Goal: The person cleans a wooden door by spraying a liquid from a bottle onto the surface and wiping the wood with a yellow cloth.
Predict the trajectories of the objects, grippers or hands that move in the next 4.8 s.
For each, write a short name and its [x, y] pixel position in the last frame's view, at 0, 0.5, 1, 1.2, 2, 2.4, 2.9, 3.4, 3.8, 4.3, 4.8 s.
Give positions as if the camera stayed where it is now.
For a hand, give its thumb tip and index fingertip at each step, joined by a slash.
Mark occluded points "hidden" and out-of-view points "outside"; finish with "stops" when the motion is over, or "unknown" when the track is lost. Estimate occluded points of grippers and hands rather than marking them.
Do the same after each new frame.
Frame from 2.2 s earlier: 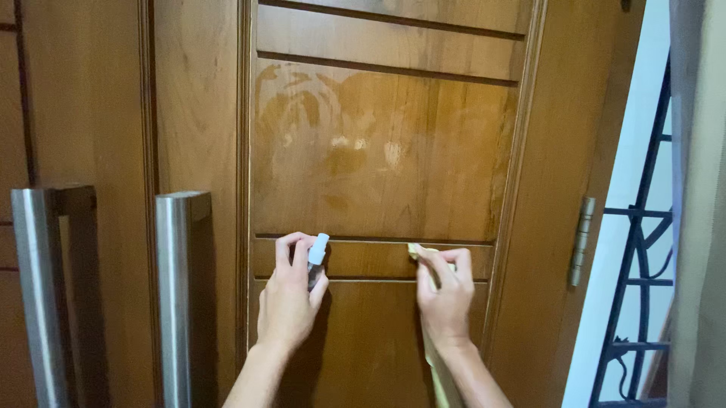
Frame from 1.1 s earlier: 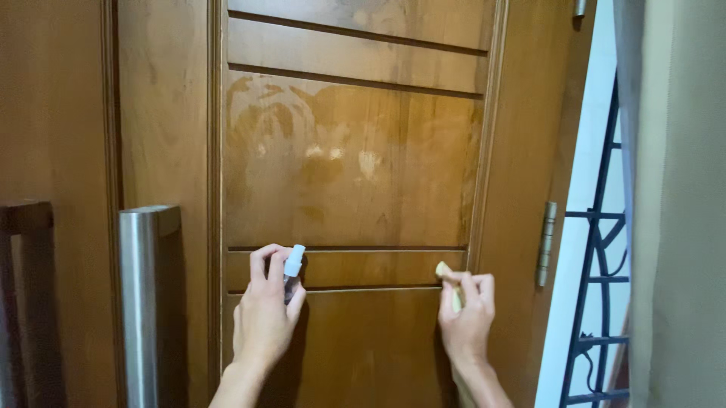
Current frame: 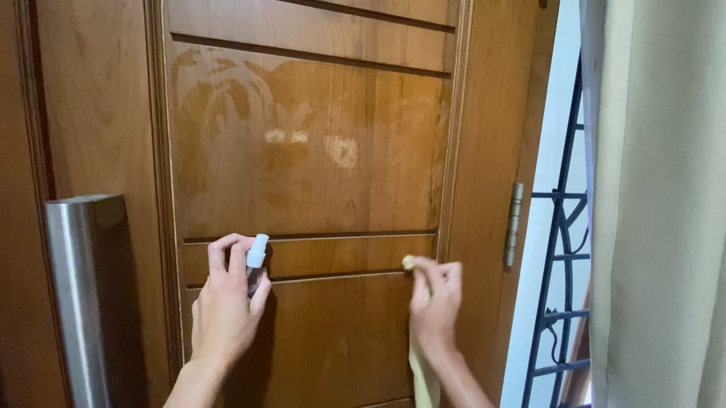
small clear spray bottle: [254, 266] [256, 266] [256, 266] [254, 266] [254, 266] [254, 267] [253, 340] outside outside outside outside
yellow cloth: [420, 357] [422, 352] [418, 344] [415, 340] [393, 356] [385, 350] outside outside outside outside outside
left hand: [266, 277]/[255, 247] [268, 277]/[254, 245] [272, 276]/[254, 242] [269, 274]/[253, 242] [266, 279]/[253, 247] [266, 280]/[253, 244] [272, 349]/[266, 300] outside/[259, 395] outside/[245, 401] outside/[240, 404] outside/[238, 394]
right hand: [422, 268]/[416, 260] [430, 269]/[427, 261] [403, 273]/[395, 264] [427, 270]/[423, 259] [388, 273]/[385, 263] [387, 247]/[386, 241] [341, 330]/[340, 317] outside/[305, 407] outside/[293, 407] outside/[280, 406] outside/[281, 407]

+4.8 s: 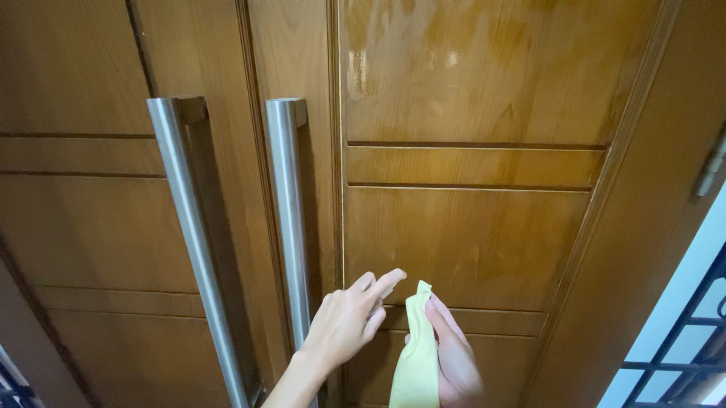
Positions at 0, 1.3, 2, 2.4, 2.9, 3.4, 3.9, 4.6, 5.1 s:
small clear spray bottle: [380, 299] [366, 282] [294, 227] [297, 223] [302, 224] [305, 224] [310, 223] stops
yellow cloth: [416, 351] [402, 351] [417, 288] [442, 251] [430, 287] [425, 292] [406, 303] [408, 290] [437, 293]
left hand: [379, 310]/[397, 270] [365, 296]/[380, 259] [313, 222]/[294, 215] [318, 213]/[311, 209] [323, 216]/[307, 206] [325, 215]/[308, 203] [329, 216]/[310, 194] stops
right hand: [433, 306]/[420, 291] [415, 287]/[405, 275] [419, 216]/[421, 203] [385, 199]/[384, 185] [400, 226]/[397, 211] [402, 247]/[393, 238] [354, 230]/[351, 220] [359, 229]/[357, 219] [378, 208]/[374, 197]

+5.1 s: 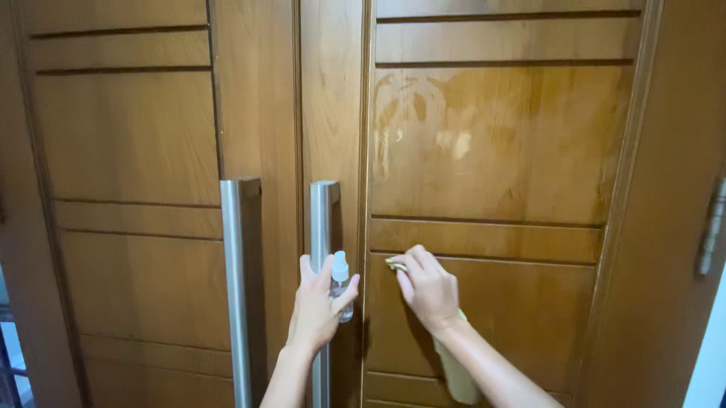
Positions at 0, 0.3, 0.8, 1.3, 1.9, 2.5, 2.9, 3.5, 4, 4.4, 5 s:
small clear spray bottle: [340, 284] [340, 285] [339, 285] [340, 283] [340, 283] [339, 284] [338, 283] [344, 309] [391, 376] [412, 372] [413, 362]
yellow cloth: [451, 357] [419, 352] [433, 336] [475, 368] [420, 354] [408, 365] [447, 324] [475, 398] outside outside outside
left hand: [357, 281]/[340, 262] [358, 278]/[340, 258] [356, 279]/[338, 258] [356, 278]/[340, 257] [355, 277]/[339, 256] [355, 278]/[338, 260] [355, 279]/[339, 254] [361, 300]/[342, 286] [413, 386]/[398, 354] [424, 379]/[432, 335] [415, 368]/[429, 330]
right hand: [397, 273]/[394, 263] [370, 297]/[369, 287] [376, 269]/[374, 259] [418, 302]/[419, 296] [384, 298]/[375, 290] [390, 311]/[381, 301] [397, 265]/[396, 260] [466, 322]/[469, 316] [482, 387]/[467, 380] [482, 372]/[461, 371] [475, 363]/[464, 354]

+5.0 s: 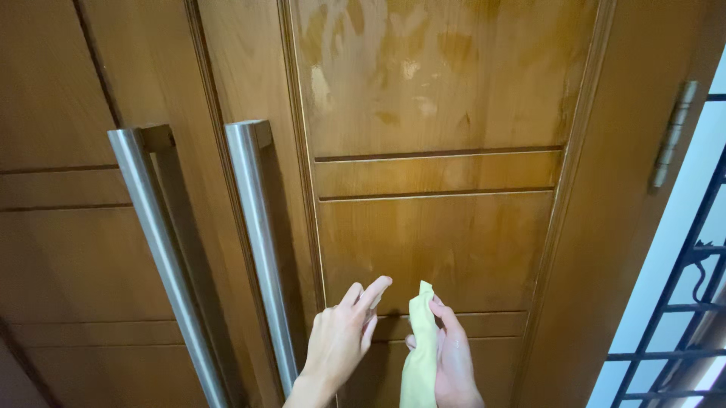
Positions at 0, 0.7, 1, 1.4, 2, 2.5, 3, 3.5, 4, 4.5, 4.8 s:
small clear spray bottle: [370, 312] [357, 303] [263, 291] [260, 260] [283, 252] stops
yellow cloth: [420, 349] [414, 347] [417, 319] [411, 273] [432, 315] [417, 311] [413, 308] [400, 292] [433, 306] [444, 346] [417, 291]
left hand: [372, 316]/[384, 278] [359, 312]/[361, 273] [279, 273]/[265, 270] [279, 247]/[263, 246] [301, 246]/[284, 233] [300, 249]/[280, 234] stops
right hand: [433, 303]/[423, 295] [426, 307]/[418, 299] [421, 291]/[429, 274] [398, 215]/[401, 202] [414, 263]/[406, 253] [390, 263]/[374, 254] [378, 249]/[368, 234] [380, 227]/[372, 214] [393, 240]/[390, 231] [393, 280]/[377, 277] [361, 227]/[354, 215]

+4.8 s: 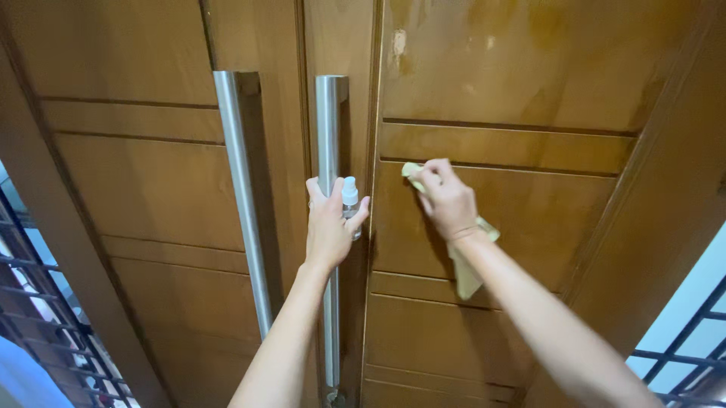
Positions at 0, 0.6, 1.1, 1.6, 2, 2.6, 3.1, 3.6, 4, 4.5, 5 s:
small clear spray bottle: [351, 206] [351, 210] [350, 209] [349, 208] [350, 209] [349, 209] [351, 210] [348, 221] stops
yellow cloth: [466, 255] [473, 278] [443, 250] [430, 306] [442, 257] [448, 272] [452, 309] [403, 313] [474, 289] [435, 333] [400, 318]
left hand: [366, 200]/[348, 186] [367, 202]/[349, 191] [366, 202]/[349, 188] [366, 202]/[348, 188] [367, 201]/[348, 186] [366, 202]/[347, 186] [366, 205]/[348, 189] [366, 216]/[350, 194] [365, 220]/[351, 200] stops
right hand: [420, 191]/[417, 179] [436, 219]/[436, 204] [439, 247]/[427, 238] [409, 256]/[395, 248] [406, 201]/[397, 189] [409, 212]/[405, 200] [416, 258]/[412, 254] [385, 258]/[379, 249] [423, 239]/[417, 228] [398, 280]/[393, 276] [383, 269]/[379, 261]

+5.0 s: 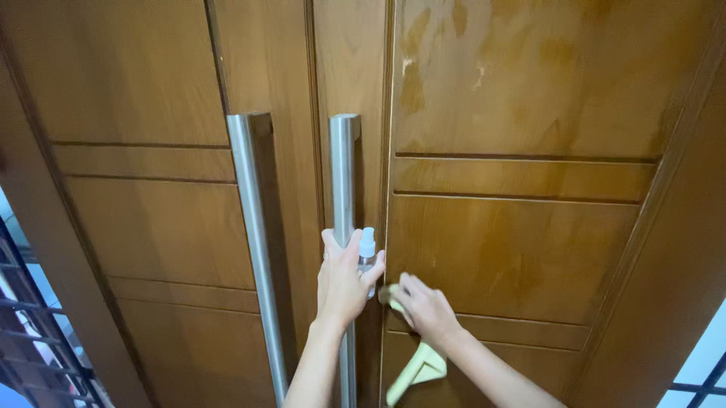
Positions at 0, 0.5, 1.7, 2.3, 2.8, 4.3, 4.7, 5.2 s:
small clear spray bottle: [366, 260] [370, 267] [480, 324] [486, 297] [440, 250] [368, 218] stops
yellow cloth: [420, 357] [498, 353] [517, 389] [518, 370] [546, 313] [549, 233] [502, 299] [554, 277]
left hand: [384, 254]/[365, 235] [383, 263]/[371, 248] [481, 322]/[503, 296] [484, 308]/[507, 286] [449, 257]/[439, 224] [382, 209]/[371, 194] [383, 216]/[370, 213] [380, 213]/[368, 210]
right hand: [398, 302]/[394, 294] [511, 286]/[507, 278] [537, 336]/[530, 325] [534, 327]/[529, 320] [561, 287]/[571, 280] [542, 241]/[537, 231] [469, 246]/[460, 233] [520, 227]/[517, 215]

